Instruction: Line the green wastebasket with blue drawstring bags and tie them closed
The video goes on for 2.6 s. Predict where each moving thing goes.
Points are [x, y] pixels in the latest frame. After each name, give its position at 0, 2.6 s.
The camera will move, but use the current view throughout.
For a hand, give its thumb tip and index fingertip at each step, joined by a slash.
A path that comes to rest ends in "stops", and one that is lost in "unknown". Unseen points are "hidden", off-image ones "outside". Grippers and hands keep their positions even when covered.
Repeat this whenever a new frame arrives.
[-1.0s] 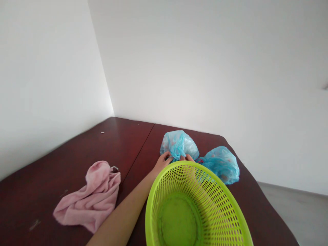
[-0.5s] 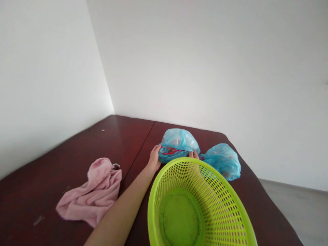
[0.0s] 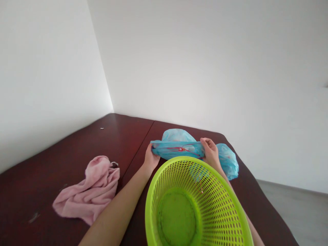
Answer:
left hand: [154, 142]/[158, 143] [153, 147]/[148, 148]

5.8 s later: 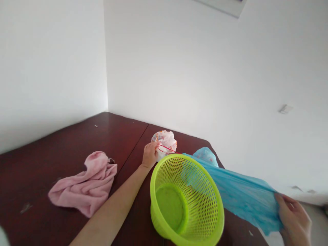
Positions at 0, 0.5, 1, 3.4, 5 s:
blue drawstring bag: hidden [248, 203] [234, 218] stops
blue drawstring bag: [205, 157] [205, 157] [205, 157] [266, 229] hidden

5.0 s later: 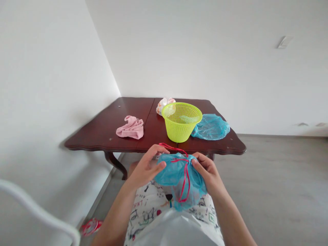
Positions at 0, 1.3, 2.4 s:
blue drawstring bag: [180, 178] [193, 179] [170, 189]
left hand: [167, 163]/[169, 155] [113, 154]/[127, 163] [165, 155]/[163, 157]
right hand: [191, 160]/[191, 165] [228, 157]/[223, 160] [180, 175]/[181, 171]

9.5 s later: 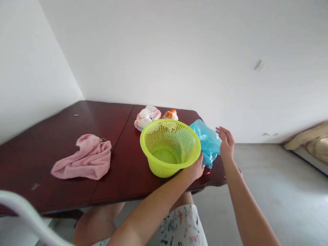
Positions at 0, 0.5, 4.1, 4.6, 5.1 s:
blue drawstring bag: [206, 140] [206, 140] [245, 200] stops
left hand: [205, 166]/[202, 152] [209, 165]/[209, 158] outside unknown
right hand: [219, 135]/[217, 130] [210, 165]/[206, 156] [256, 242]/[245, 196] outside/[188, 243] [238, 236]/[223, 209]

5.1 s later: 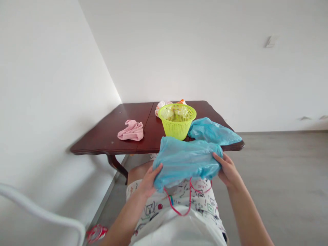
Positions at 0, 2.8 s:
blue drawstring bag: [187, 161] [171, 177]
left hand: [164, 167]/[166, 164] [152, 156]/[151, 152]
right hand: [211, 153]/[210, 150] [197, 163]/[196, 161]

